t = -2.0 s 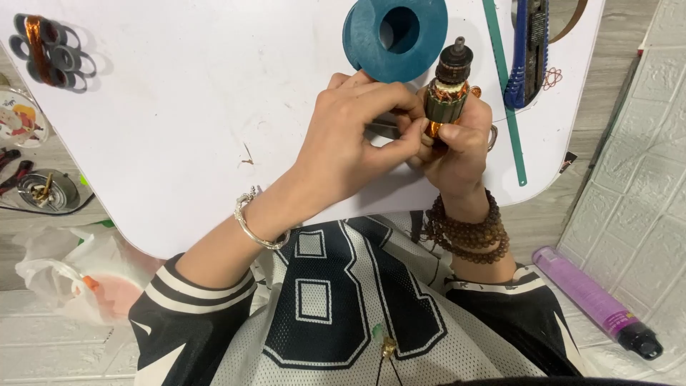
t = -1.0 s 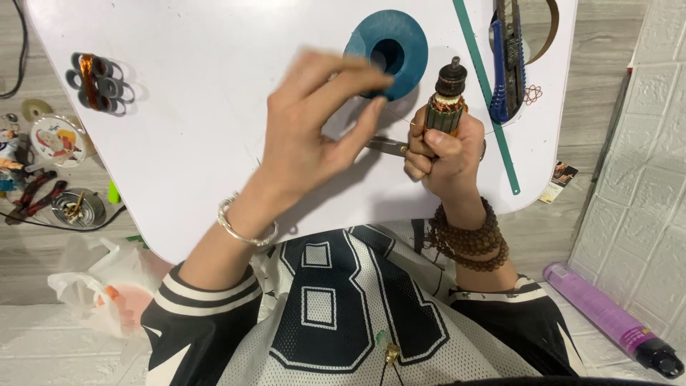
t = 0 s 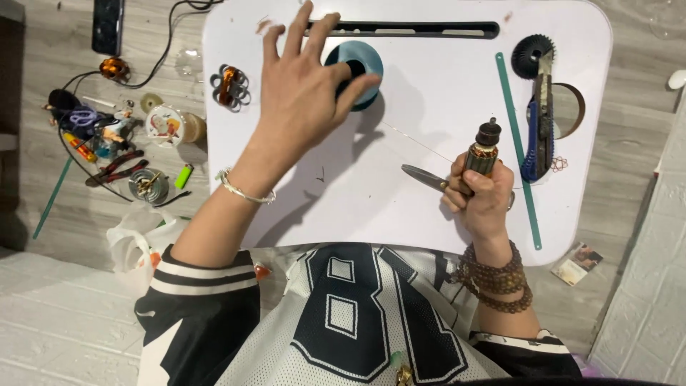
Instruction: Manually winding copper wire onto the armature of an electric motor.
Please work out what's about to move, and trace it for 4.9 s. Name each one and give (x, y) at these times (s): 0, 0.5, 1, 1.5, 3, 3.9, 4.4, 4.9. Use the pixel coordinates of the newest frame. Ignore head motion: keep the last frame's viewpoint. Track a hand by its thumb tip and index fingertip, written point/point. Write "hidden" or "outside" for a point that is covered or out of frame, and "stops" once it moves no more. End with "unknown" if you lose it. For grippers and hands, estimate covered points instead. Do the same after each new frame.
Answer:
electric motor armature: (482, 157) (505, 165) (566, 193) (538, 193) (504, 181) (503, 187) (500, 178) (499, 175)
blue spool of copper wire: (356, 75) (327, 62) (312, 54) (325, 46) stops
left hand: (379, 76)/(344, 77) (347, 51)/(312, 57) (327, 39)/(297, 49) (459, 188)/(467, 144) (493, 203)/(486, 195) (480, 195)/(470, 194) (480, 186)/(476, 183) (482, 193)/(478, 187)
right hand: (467, 170)/(459, 170) (486, 181)/(477, 176) (544, 205)/(536, 201) (518, 208)/(507, 204) (512, 197)/(487, 167) (504, 205)/(506, 161) (509, 197)/(507, 175) (508, 195)/(479, 159)

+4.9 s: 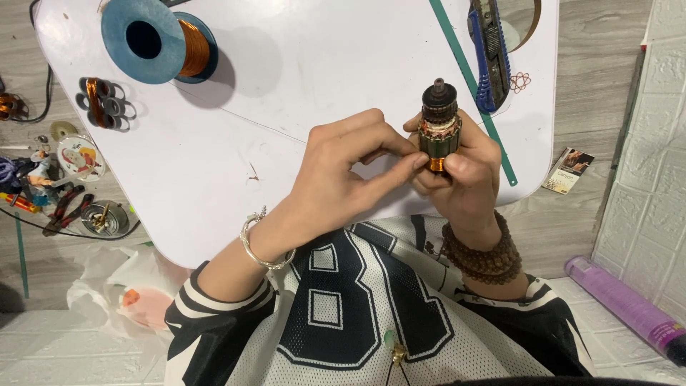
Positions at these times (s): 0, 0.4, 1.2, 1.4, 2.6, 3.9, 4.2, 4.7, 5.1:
electric motor armature: (438, 134) (438, 139) (440, 141) (439, 141) (426, 139) (417, 118) (417, 122) (421, 125) (424, 124)
left hand: (418, 164)/(410, 159) (417, 169)/(411, 168) (413, 170)/(403, 170) (410, 167)/(400, 167) (410, 171)/(398, 170) (396, 149)/(392, 140) (394, 147)/(388, 137) (401, 157)/(394, 146) (401, 153)/(393, 145)
right hand: (451, 157)/(414, 120) (449, 160)/(413, 131) (440, 171)/(405, 138) (430, 169)/(447, 118) (429, 167)/(402, 133) (430, 142)/(410, 101) (425, 149)/(420, 99) (429, 150)/(404, 107) (431, 147)/(430, 99)

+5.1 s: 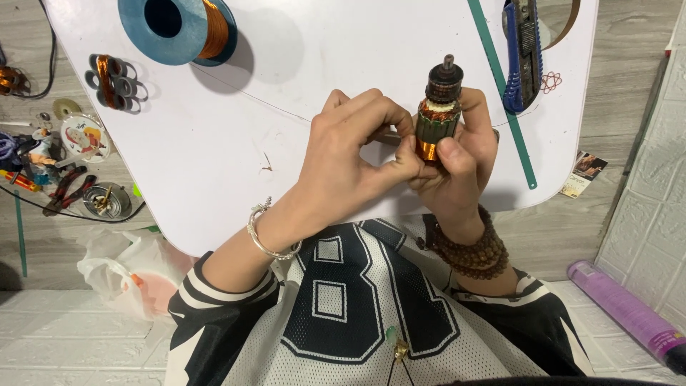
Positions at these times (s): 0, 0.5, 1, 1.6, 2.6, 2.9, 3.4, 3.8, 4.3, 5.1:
electric motor armature: (437, 119) (428, 112) (433, 117) (436, 121) (428, 113) (430, 111) (432, 114) (432, 119) (435, 116) (424, 107)
right hand: (444, 144)/(444, 94) (449, 128)/(411, 94) (447, 143)/(413, 102) (437, 153)/(413, 113) (429, 141)/(429, 94) (439, 140)/(420, 92) (438, 145)/(411, 100) (436, 144)/(411, 112) (431, 142)/(436, 97) (432, 131)/(419, 85)

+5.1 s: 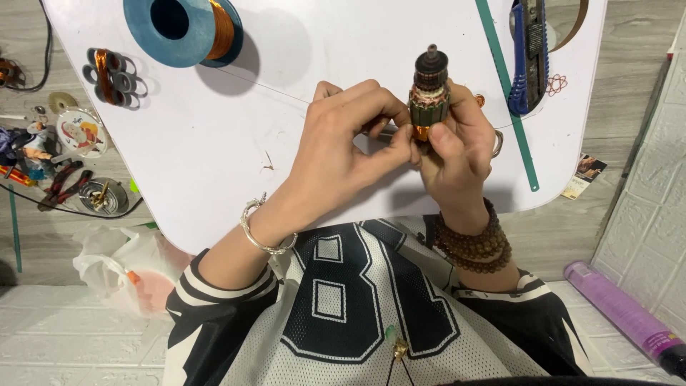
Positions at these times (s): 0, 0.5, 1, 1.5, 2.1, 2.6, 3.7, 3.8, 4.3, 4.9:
right hand: (437, 130)/(425, 83) (431, 130)/(403, 90) (431, 133)/(401, 104) (423, 136)/(399, 107) (439, 130)/(403, 106) (432, 135)/(403, 106) (411, 141)/(426, 92) (409, 137)/(431, 90) (420, 125)/(411, 88) (438, 123)/(403, 97)

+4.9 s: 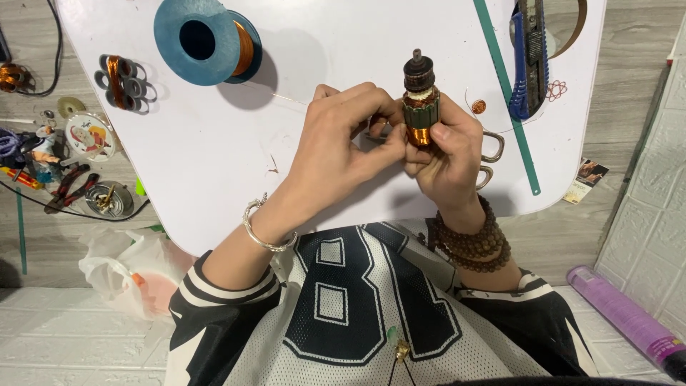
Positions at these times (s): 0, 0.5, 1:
right hand: (437, 125)/(402, 100) (439, 129)/(408, 115) (438, 134)/(409, 119)

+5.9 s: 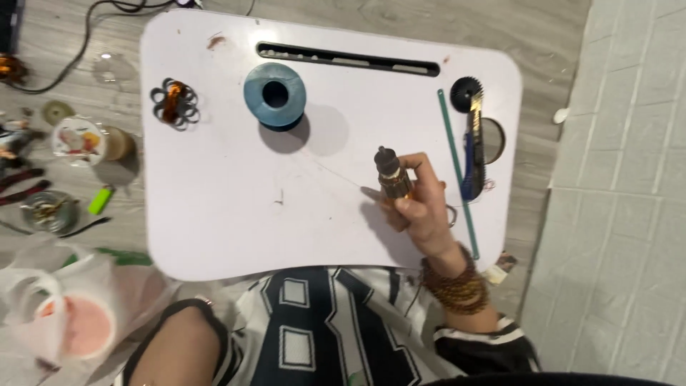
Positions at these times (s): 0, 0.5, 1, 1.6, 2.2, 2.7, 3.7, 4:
electric motor armature: (394, 181) (328, 225) (275, 224) (211, 192) (226, 195) (246, 182) (251, 120) (208, 134)
right hand: (397, 196)/(396, 166) (332, 242)/(318, 201) (288, 232)/(248, 177) (250, 200)/(245, 187) (251, 200)/(253, 208) (267, 193)/(270, 200) (281, 147)/(279, 154) (281, 107)/(261, 96)

